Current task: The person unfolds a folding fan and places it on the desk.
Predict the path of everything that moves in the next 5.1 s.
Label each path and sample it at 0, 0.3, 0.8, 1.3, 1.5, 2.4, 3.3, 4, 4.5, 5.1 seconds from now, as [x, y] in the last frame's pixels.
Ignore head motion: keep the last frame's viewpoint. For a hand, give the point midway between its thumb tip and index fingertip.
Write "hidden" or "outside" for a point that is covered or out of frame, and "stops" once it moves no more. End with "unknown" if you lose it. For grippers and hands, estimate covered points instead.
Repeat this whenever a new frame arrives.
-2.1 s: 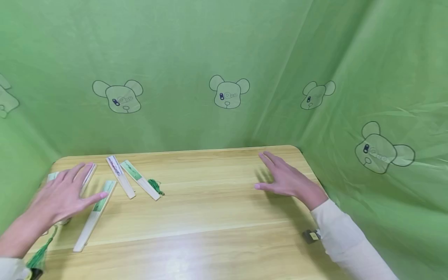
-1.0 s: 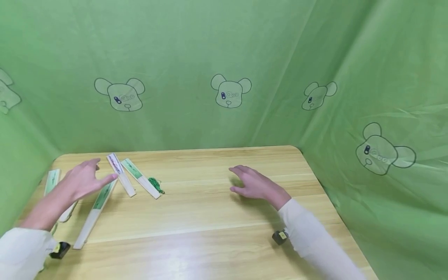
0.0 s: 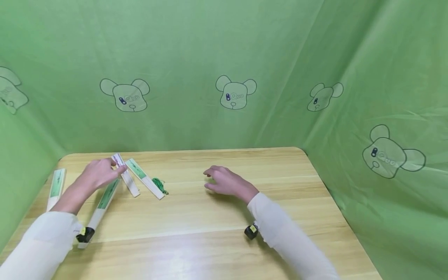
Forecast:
green folding fan with tassel: [145, 179] [145, 179] [145, 179] [145, 179] [145, 179] [145, 179] [146, 180] [148, 185] stops
left hand: [134, 164] [137, 170] [142, 171] [144, 169] [145, 168] [149, 168] [150, 170] [156, 172] [158, 173] [160, 174]
right hand: [216, 179] [210, 180] [202, 184] [196, 186] [192, 188] [185, 191] [183, 193] [177, 197] [175, 203] [174, 204]

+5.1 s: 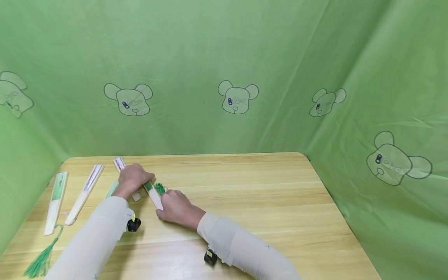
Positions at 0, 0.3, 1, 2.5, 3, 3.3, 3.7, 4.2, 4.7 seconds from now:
green folding fan with tassel: [151, 191] [152, 190] [154, 187] [169, 183] [176, 186] [179, 188] [182, 192] [185, 193] [190, 189]
left hand: [161, 179] [162, 179] [163, 176] [174, 171] [181, 173] [183, 175] [187, 176] [191, 178] [197, 182]
right hand: [175, 208] [176, 208] [178, 205] [194, 201] [199, 207] [201, 208] [204, 207] stops

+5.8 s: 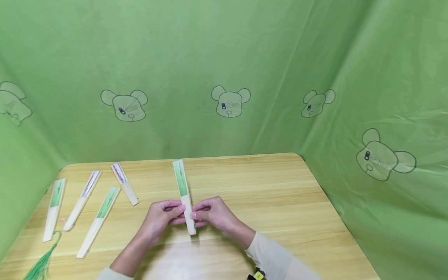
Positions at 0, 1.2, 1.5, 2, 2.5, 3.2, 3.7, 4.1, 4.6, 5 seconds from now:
green folding fan with tassel: [185, 197] [188, 198] [189, 198] [188, 197] [190, 196] [191, 196] [191, 194] [192, 192] [191, 191] [192, 188]
right hand: [202, 213] [204, 214] [204, 214] [205, 214] [207, 212] [209, 211] [211, 210] [212, 209] [212, 207] [214, 206]

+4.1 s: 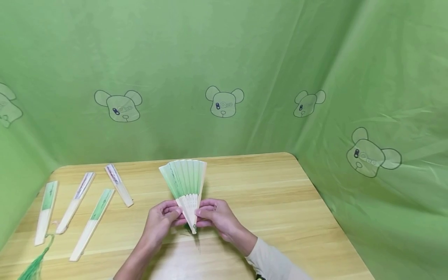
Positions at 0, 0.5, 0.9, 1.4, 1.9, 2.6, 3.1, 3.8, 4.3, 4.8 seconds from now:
green folding fan with tassel: [187, 192] [186, 190] [187, 188] [188, 187] [188, 185] [189, 183] [190, 181] [191, 179] stops
left hand: [193, 206] [190, 204] [190, 203] [189, 204] [188, 203] [188, 201] stops
right hand: [207, 208] [207, 206] [209, 205] [211, 202] [212, 201] [214, 200] [215, 199] [217, 197] stops

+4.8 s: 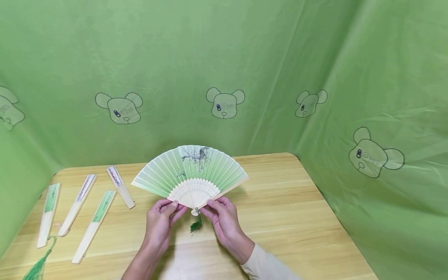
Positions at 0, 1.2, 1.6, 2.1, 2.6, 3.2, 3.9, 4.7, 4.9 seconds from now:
green folding fan with tassel: [193, 177] [193, 173] [195, 172] [194, 170] [195, 171] [197, 169] [215, 173] [236, 178] [242, 178]
left hand: [188, 201] [188, 197] [189, 198] [189, 197] [184, 191] [182, 189] [195, 189] [209, 193] [212, 194]
right hand: [220, 197] [221, 195] [223, 194] [223, 192] [225, 193] [232, 190] [254, 189] [281, 190] [289, 191]

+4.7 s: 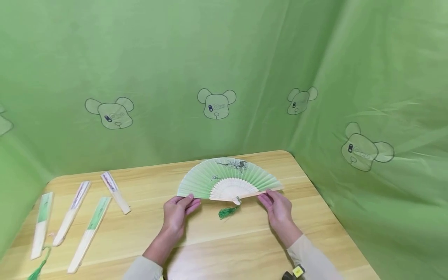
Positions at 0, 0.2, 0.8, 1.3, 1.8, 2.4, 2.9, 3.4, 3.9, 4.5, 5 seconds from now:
green folding fan with tassel: [232, 178] [237, 178] [249, 179] [254, 177] [259, 175] [262, 173] stops
left hand: [205, 195] [208, 195] [213, 191] [218, 185] [223, 181] [228, 177] [230, 177] stops
right hand: [277, 188] [284, 188] [298, 189] [303, 189] [308, 190] [315, 192] [316, 192] [319, 191] [316, 184] [311, 186] [310, 184]

